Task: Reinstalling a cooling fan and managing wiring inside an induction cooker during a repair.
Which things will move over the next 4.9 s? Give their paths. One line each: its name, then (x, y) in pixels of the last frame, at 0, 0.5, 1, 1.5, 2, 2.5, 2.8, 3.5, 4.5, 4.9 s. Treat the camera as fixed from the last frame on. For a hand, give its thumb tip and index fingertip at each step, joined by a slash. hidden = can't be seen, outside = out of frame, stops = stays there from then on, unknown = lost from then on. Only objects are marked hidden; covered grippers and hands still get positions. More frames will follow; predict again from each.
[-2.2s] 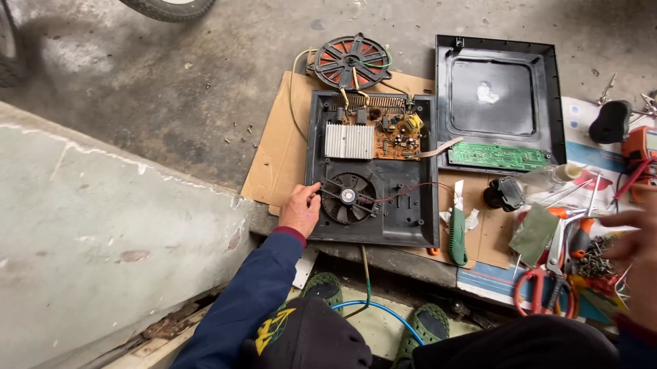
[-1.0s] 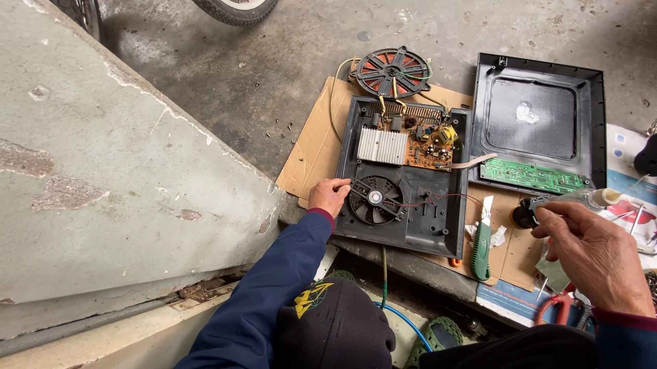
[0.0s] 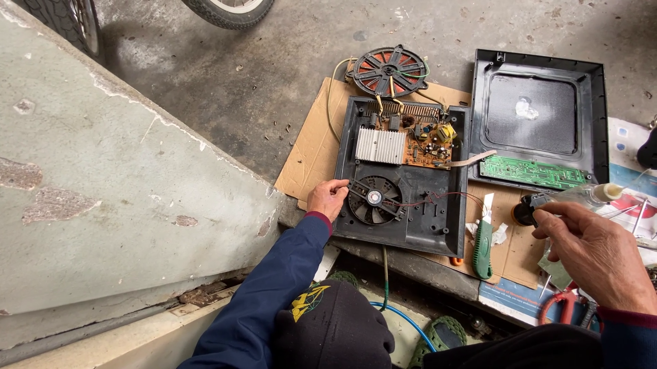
black cooling fan with bracket: (374, 198) (373, 197) (374, 193) (374, 193) (376, 192) (376, 191) (376, 191) (377, 188) (380, 181) (382, 173)
left hand: (343, 191)/(346, 185) (343, 191)/(345, 184) (339, 194)/(335, 180) (335, 215)/(329, 196) (348, 191)/(356, 169) (346, 187)/(354, 174) (346, 187)/(354, 175) (345, 185)/(353, 173) (347, 181)/(353, 168) (344, 176)/(351, 162)
right hand: (546, 219)/(547, 212) (547, 216)/(547, 210) (579, 218)/(593, 194) (440, 245)/(441, 228) (408, 226)/(409, 220) stops

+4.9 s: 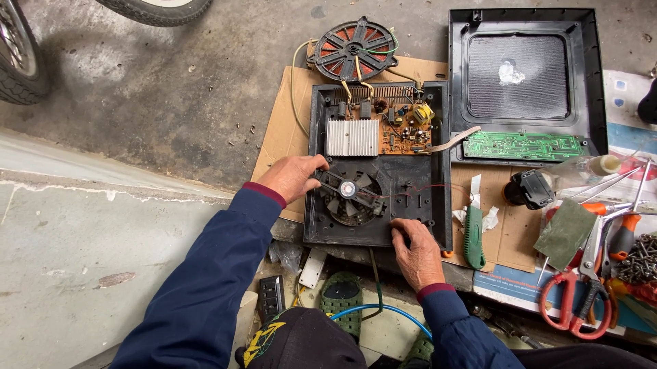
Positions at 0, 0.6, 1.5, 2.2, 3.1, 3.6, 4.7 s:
black cooling fan with bracket: (347, 189) (335, 176) (339, 183) stops
dark green sheet: (565, 234) (565, 234) (565, 234) (565, 234) (565, 234) (565, 234) (587, 228)
small gray-green shim: hidden (380, 210) (378, 213) (377, 212) (400, 185) (527, 224) hidden
left hand: (315, 186)/(320, 170) (303, 181)/(306, 163) (373, 209)/(364, 208) (371, 213)/(366, 210) (400, 192)/(388, 180) (523, 237)/(516, 219) (542, 229)/(533, 230)
right hand: (395, 232)/(391, 224) (394, 233)/(391, 226) (393, 236)/(390, 227) (392, 237)/(390, 229) (443, 235)/(436, 225) (626, 270)/(611, 280) (586, 312)/(589, 305)

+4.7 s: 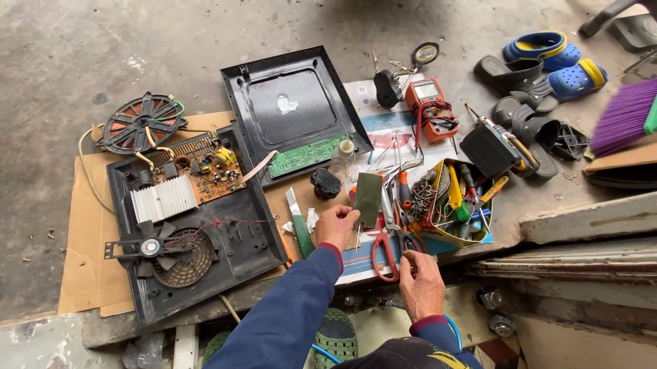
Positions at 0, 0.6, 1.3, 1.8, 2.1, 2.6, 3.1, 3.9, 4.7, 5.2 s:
dark green sheet: (369, 200) (333, 233) (333, 266) (311, 275) (300, 283) (325, 293) (329, 299) (326, 302) stops
red-handled scissors: (393, 233) (393, 233) (393, 228) (403, 225) (446, 253) (383, 296) (379, 304) (374, 312) (367, 310) (367, 309)
left hand: (355, 214)/(353, 217) (345, 265)/(347, 260) (306, 255)/(304, 253) (287, 253)/(283, 250) (289, 255)/(291, 242) (327, 270)/(324, 242) (336, 276)/(333, 245) (330, 274)/(328, 266) (324, 278)/(324, 272) (324, 277)/(323, 271)
right hand: (404, 262)/(405, 255) (376, 245)/(371, 243) (393, 256)/(410, 243) (402, 254)/(418, 247) (434, 289)/(418, 259) (383, 328)/(384, 321) (379, 333)/(390, 327) (377, 322)/(380, 334) (371, 322)/(373, 333) (370, 321)/(373, 333)

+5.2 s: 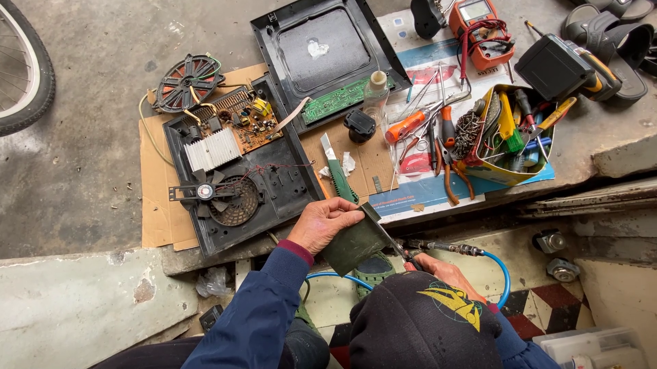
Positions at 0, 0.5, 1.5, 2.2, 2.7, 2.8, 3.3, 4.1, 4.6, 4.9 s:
dark green sheet: (355, 242) (356, 242) (355, 246) (354, 245) (355, 247) (355, 247) (355, 251) (366, 233) (364, 221) (364, 221)
red-handled scissors: (406, 256) (405, 257) (404, 258) (404, 257) (405, 259) (405, 260) (404, 259) (416, 238) (454, 186) (448, 175)
narrow dark green strip: hidden hidden hidden hidden hidden hidden hidden (390, 196) (428, 101) (359, 179)
left hand: (358, 218)/(357, 213) (359, 219)/(358, 214) (359, 218)/(359, 213) (357, 218)/(358, 211) (357, 220)/(359, 213) (358, 220)/(358, 213) (360, 223)/(362, 218) (386, 193)/(385, 191) (424, 97)/(420, 100) (363, 178)/(354, 178)
right hand: (407, 266)/(410, 279) (407, 271)/(409, 278) (407, 273)/(408, 278) (407, 274)/(411, 281) (406, 271)/(412, 283) (405, 273)/(409, 282) (404, 271)/(411, 284) (409, 263)/(422, 258) (439, 201)/(456, 218) (435, 190)/(460, 202)

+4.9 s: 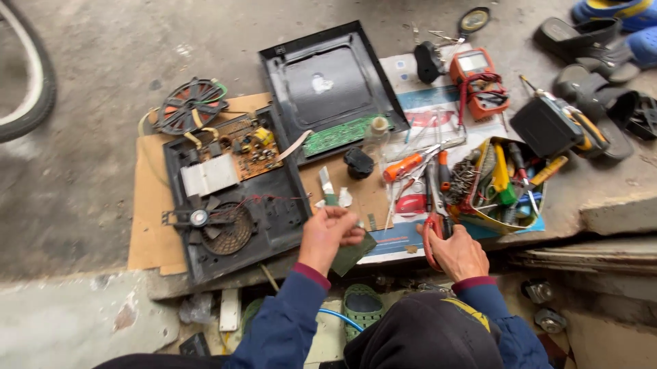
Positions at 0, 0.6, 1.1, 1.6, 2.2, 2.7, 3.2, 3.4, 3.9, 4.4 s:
small gray-green shim: (373, 221) (373, 221) (375, 227) (371, 208) (204, 330) (219, 319) (207, 327) (176, 337) (217, 259) (234, 246)
narrow dark green strip: (350, 216) (337, 249) (287, 274) (262, 270) (209, 319) (223, 311) (208, 317) (184, 328) (221, 256) (239, 246)
left hand: (354, 216)/(345, 213) (344, 256)/(332, 250) (277, 263)/(282, 261) (265, 279)/(263, 256) (197, 333)/(208, 313) (219, 319)/(223, 307) (206, 324)/(208, 311) (171, 329)/(175, 322) (217, 260)/(223, 255) (242, 250)/(245, 247)
right hand: (424, 229)/(447, 239) (381, 229)/(384, 229) (383, 228)/(390, 228) (373, 210)/(380, 205) (225, 327)/(226, 317) (232, 318)/(236, 309) (219, 323)/(225, 319) (194, 325)/(203, 324) (219, 250)/(225, 250) (233, 240)/(240, 241)

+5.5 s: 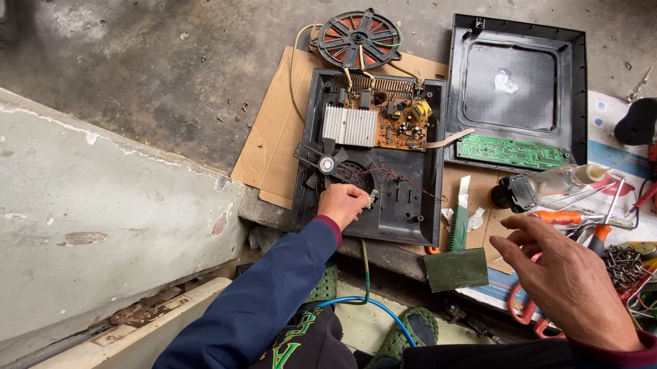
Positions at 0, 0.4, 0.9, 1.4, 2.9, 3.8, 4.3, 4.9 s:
black cooling fan with bracket: (326, 164) (326, 164) (326, 164) (326, 164) (322, 162) (326, 163) (342, 183) (342, 182)
left hand: (366, 202)/(366, 204) (365, 200)/(365, 200) (365, 206)/(368, 199) (363, 203)/(365, 202) (281, 145)/(292, 149) (301, 142)/(301, 146) (314, 160)/(314, 166) (313, 161)/(313, 165)
right hand: (499, 249)/(509, 226) (491, 247)/(502, 223) (493, 248)/(504, 220) (489, 253)/(498, 235) (445, 259)/(453, 251) (433, 266)/(441, 252) stops

